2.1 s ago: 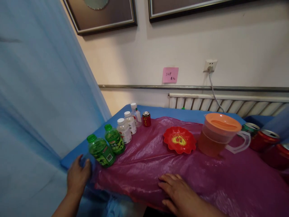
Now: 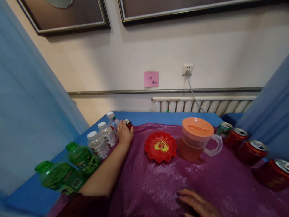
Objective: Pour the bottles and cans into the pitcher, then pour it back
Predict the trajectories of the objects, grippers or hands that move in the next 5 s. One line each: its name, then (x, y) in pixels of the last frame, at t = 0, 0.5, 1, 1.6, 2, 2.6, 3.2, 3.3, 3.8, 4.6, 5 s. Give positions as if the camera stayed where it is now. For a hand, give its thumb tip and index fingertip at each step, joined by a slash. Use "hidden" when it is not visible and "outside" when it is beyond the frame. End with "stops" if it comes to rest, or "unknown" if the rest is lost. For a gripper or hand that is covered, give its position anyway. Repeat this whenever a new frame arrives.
red can with black rim: (128, 126) (130, 124) (149, 138) (173, 157) (162, 139) (151, 117) (156, 134) (157, 134) (157, 136) (159, 139) (160, 139)
clear pitcher with orange lid: (195, 139) (195, 139) (195, 139) (195, 139) (195, 139) (195, 139) (192, 138) (192, 138) (194, 135) (183, 147) (183, 146)
left hand: (131, 127)/(125, 121) (133, 123)/(130, 119) (152, 137)/(146, 127) (172, 171)/(169, 143) (165, 145)/(160, 131) (156, 125)/(146, 112) (157, 137)/(151, 128) (157, 137)/(151, 128) (158, 140)/(153, 130) (159, 146)/(156, 133) (160, 146)/(157, 134)

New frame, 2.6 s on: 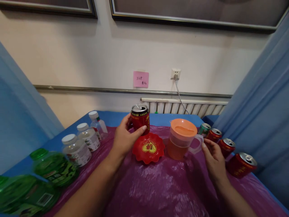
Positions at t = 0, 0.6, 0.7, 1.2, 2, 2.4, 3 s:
red can with black rim: (140, 119) (145, 136) (146, 137) (146, 138) (149, 141) stops
clear pitcher with orange lid: (181, 140) (178, 139) (179, 139) (180, 136) (169, 148) (170, 147) (173, 146)
left hand: (146, 127)/(136, 114) (146, 140)/(140, 130) (146, 140)/(140, 130) (146, 143)/(141, 132) (148, 148)/(145, 136) (149, 149)/(146, 136) (150, 151)/(146, 137)
right hand: (202, 143)/(204, 140) (197, 136)/(194, 140) (197, 136)/(194, 141) (198, 129)/(198, 135) (180, 131)/(187, 139) (177, 130)/(184, 137) (178, 129)/(187, 135)

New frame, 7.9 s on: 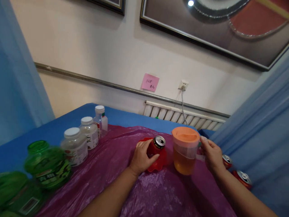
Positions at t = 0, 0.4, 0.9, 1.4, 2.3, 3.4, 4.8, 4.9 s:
red can with black rim: (156, 148) (167, 143) (175, 144) (200, 151) (279, 201) outside stops
clear pitcher with orange lid: hidden (187, 146) (188, 146) (193, 148) stops
left hand: (157, 156)/(154, 141) (156, 152)/(152, 137) (158, 153)/(154, 139) (163, 159)/(161, 141) (161, 148)/(158, 135) (154, 150)/(153, 139) (145, 133)/(144, 125) (143, 132)/(142, 124)

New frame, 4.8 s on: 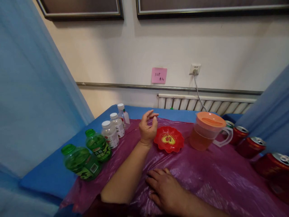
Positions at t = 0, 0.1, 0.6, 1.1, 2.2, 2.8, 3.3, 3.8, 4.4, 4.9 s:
clear pitcher with orange lid: (206, 131) (206, 131) (206, 131) (206, 131) (206, 131) (203, 128) (202, 126) (198, 127) (197, 126) (197, 123)
green plastic bottle: (82, 162) (82, 162) (82, 162) hidden (167, 123) (165, 129) (166, 129) (168, 129) stops
left hand: (155, 118)/(153, 111) (153, 117)/(151, 111) (124, 166)/(116, 156) unknown
right hand: (150, 196)/(146, 185) (149, 197)/(145, 184) (152, 197)/(144, 180) (158, 198)/(150, 184) (230, 154)/(228, 147) (224, 125)/(219, 130) (221, 116)/(223, 125) (212, 107)/(218, 118) (203, 104)/(218, 112) (200, 101)/(215, 109)

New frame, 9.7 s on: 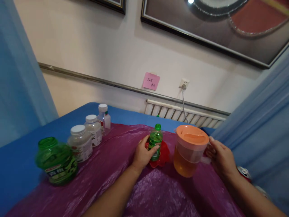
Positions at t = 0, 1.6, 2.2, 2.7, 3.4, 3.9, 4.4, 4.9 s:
green plastic bottle: (155, 143) hidden (182, 175) (223, 140) (197, 131) (196, 131) (204, 133) (204, 133)
right hand: (209, 138)/(213, 150) (217, 173)/(224, 159) (185, 187)/(196, 161) (224, 137)/(233, 137) (198, 128)/(202, 128) (198, 127)/(201, 126) (190, 204)/(181, 201) outside

